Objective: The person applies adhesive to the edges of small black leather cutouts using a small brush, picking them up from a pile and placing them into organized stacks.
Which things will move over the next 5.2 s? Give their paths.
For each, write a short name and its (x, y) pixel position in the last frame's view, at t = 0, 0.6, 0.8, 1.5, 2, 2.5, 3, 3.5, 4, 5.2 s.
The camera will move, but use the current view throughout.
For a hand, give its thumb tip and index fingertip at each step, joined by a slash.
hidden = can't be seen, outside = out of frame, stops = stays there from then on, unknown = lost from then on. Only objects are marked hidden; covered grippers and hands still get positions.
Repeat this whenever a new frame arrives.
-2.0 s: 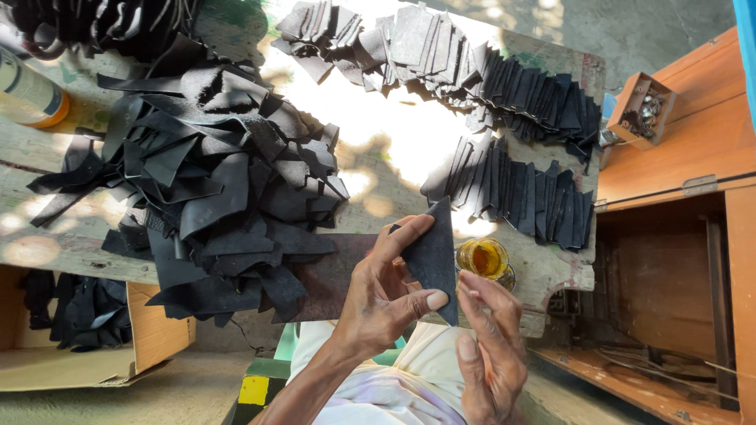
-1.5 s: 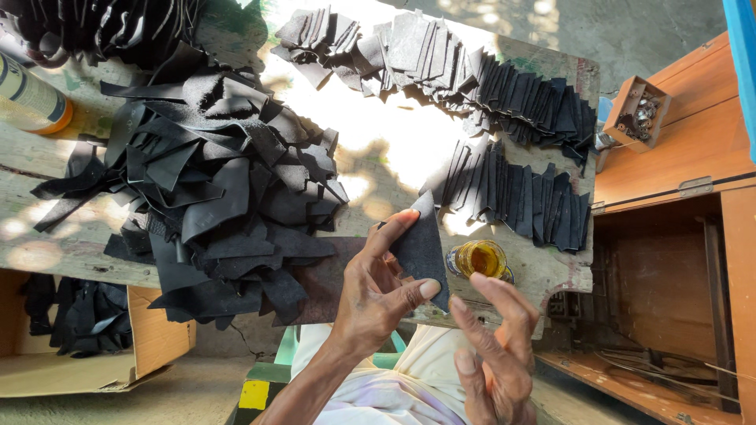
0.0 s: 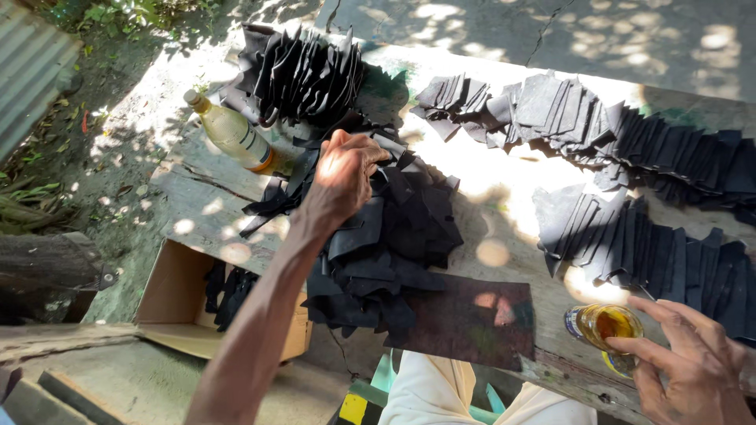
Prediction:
black leather cutout with curved edge: hidden (341, 140) (295, 183) (364, 189) stops
broad tapered black leather cutout: hidden hidden hidden hidden (302, 199) (461, 297) (546, 354) (539, 342) (543, 323) (529, 304)
left hand: (370, 159)/(380, 157) (335, 129)/(337, 144) (290, 203)/(296, 211) (348, 267)/(337, 240) (278, 197)/(272, 178) (463, 320)/(463, 273) (552, 416)/(544, 318) (543, 398)/(534, 305) (554, 386)/(536, 287) (548, 366)/(519, 267)
right hand: (644, 365)/(616, 348) (632, 335)/(620, 338) (627, 338)/(617, 313) (655, 367)/(624, 347) (642, 358)/(617, 344) (668, 374)/(645, 361) (583, 361)/(593, 312) (585, 380)/(574, 333) (585, 404)/(573, 359) (574, 421)/(561, 381)

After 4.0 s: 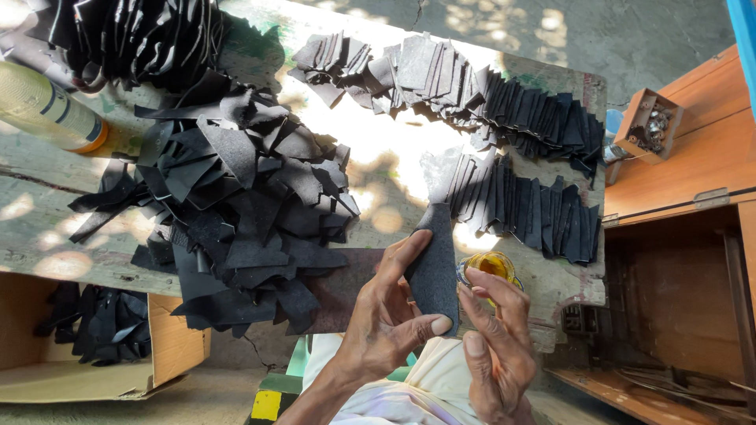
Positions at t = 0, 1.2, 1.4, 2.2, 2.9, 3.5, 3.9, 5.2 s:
broad tapered black leather cutout: (433, 269) (419, 254) (436, 271) (450, 293) (461, 296) (464, 307) (440, 260) hidden
left hand: (447, 330)/(426, 235) (440, 312)/(408, 216) (457, 332)/(425, 235) (456, 355)/(445, 255) (466, 357)/(458, 258) (468, 372)/(466, 271) (461, 314)/(433, 223) (244, 181)/(242, 158)
right hand: (474, 338)/(462, 298) (466, 357)/(453, 322) (481, 337)/(466, 277) (525, 302)/(502, 286) (486, 321)/(490, 269) (480, 301)/(505, 240) (456, 355)/(469, 296) (548, 304)/(519, 291)

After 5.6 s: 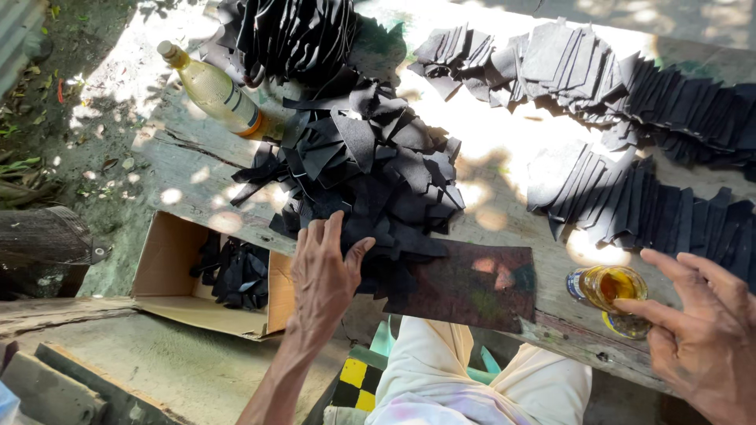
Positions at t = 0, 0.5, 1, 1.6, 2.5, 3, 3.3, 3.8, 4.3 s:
short wide black leather cutout: hidden (326, 187) (467, 253) (550, 298) (550, 296) (548, 289) (555, 304) (544, 291) (553, 308)
left hand: (372, 242)/(340, 216) (310, 201)/(306, 189) (455, 249)/(451, 229) (557, 317)/(558, 280) (560, 315)/(563, 267) (559, 309)/(561, 265) (563, 330)/(572, 284) (555, 310)/(559, 265) (561, 329)/(570, 284)
right hand: (665, 326)/(631, 304) (646, 321)/(626, 304) (618, 323)/(613, 311) (617, 335)/(636, 303) (585, 353)/(587, 307) (602, 352)/(589, 303) (616, 343)/(602, 283) (606, 353)/(585, 309) (618, 332)/(597, 289)

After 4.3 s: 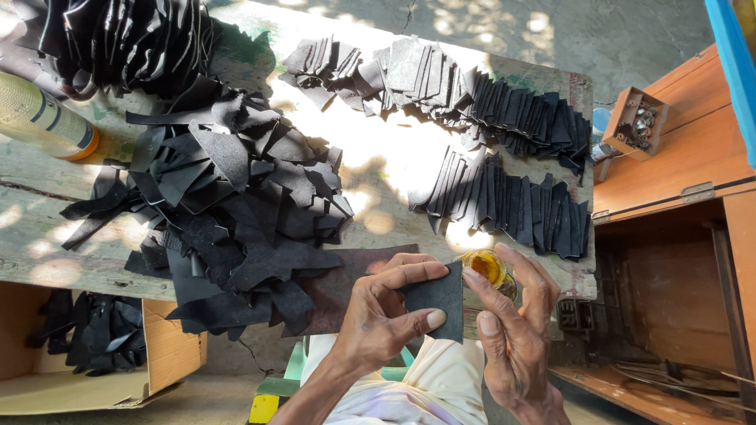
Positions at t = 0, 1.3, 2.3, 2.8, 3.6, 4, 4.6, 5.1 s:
short wide black leather cutout: (436, 300) (422, 169) (418, 165) (416, 57) (391, 60) stops
narrow pointed black leather cutout: hidden hidden hidden hidden hidden hidden (406, 292) (434, 325)
left hand: (443, 321)/(446, 275) (421, 175)/(429, 152) (416, 142)/(417, 149) (392, 58)/(396, 46) (186, 137)/(180, 118) (134, 116)/(140, 120) (393, 301)/(395, 280) (434, 339)/(444, 291)
right hand: (487, 313)/(467, 276) (519, 298)/(494, 286) (501, 298)/(491, 285) (502, 296)/(493, 285) (510, 284)/(498, 278) (510, 282)/(496, 279) (463, 313)/(487, 272) (454, 313)/(490, 268)

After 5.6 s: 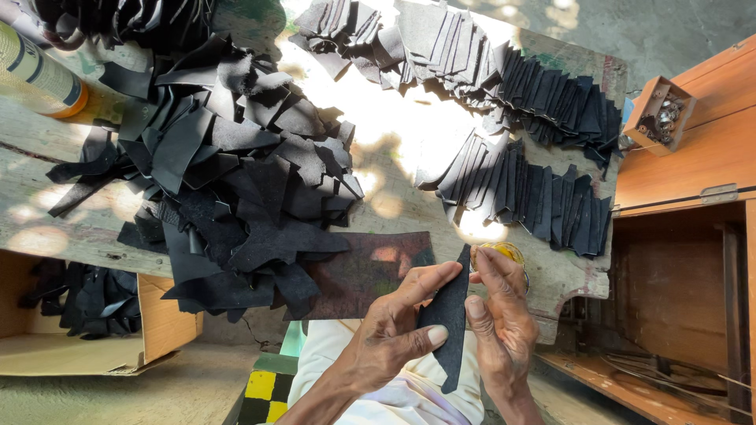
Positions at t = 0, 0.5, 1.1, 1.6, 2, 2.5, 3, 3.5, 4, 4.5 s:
narrow pointed black leather cutout: (446, 316) (437, 293) (420, 279) (415, 276) (442, 310) (458, 320) (426, 153) (450, 156) stops
left hand: (447, 336)/(457, 270) (440, 314)/(442, 248) (435, 306)/(425, 229) (428, 298)/(415, 226) (443, 338)/(451, 258) (454, 350)/(465, 270) (420, 177)/(427, 140) (435, 170)/(453, 142) (385, 131)/(389, 113) (185, 137)/(138, 101)
right hand: (470, 301)/(478, 255) (463, 335)/(460, 294) (447, 347)/(447, 311) (453, 375)/(449, 325) (492, 315)/(475, 263) (504, 305)/(488, 247) (522, 303)/(508, 279) (535, 295)/(509, 282) (525, 273)/(507, 266) (512, 278)/(506, 267)

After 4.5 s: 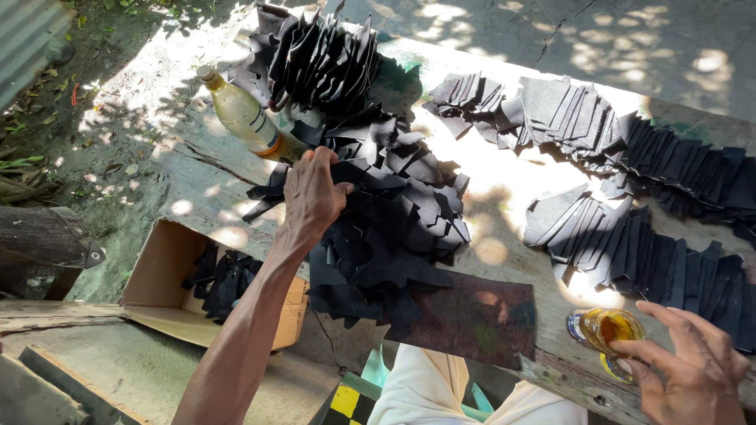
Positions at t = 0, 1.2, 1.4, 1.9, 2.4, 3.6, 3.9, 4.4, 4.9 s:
black leather strip with slanted end: (360, 179) (561, 364) (569, 370) (564, 353) (558, 328) (537, 310) (541, 315) (560, 361) (547, 320)
left hand: (353, 187)/(332, 161) (560, 381)/(563, 328) (571, 390)/(576, 328) (568, 375)/(572, 313) (565, 365)/(557, 287) (551, 336)/(537, 271) (548, 340)/(541, 280) (555, 378)/(568, 321) (558, 348)/(552, 284)
right hand: (630, 367)/(623, 353) (619, 378)/(637, 347) (594, 372)/(613, 330) (590, 388)/(588, 351) (579, 396)/(593, 346) (568, 397)/(569, 364) (591, 415)/(568, 365) (616, 374)/(606, 316) (562, 414)/(571, 354)

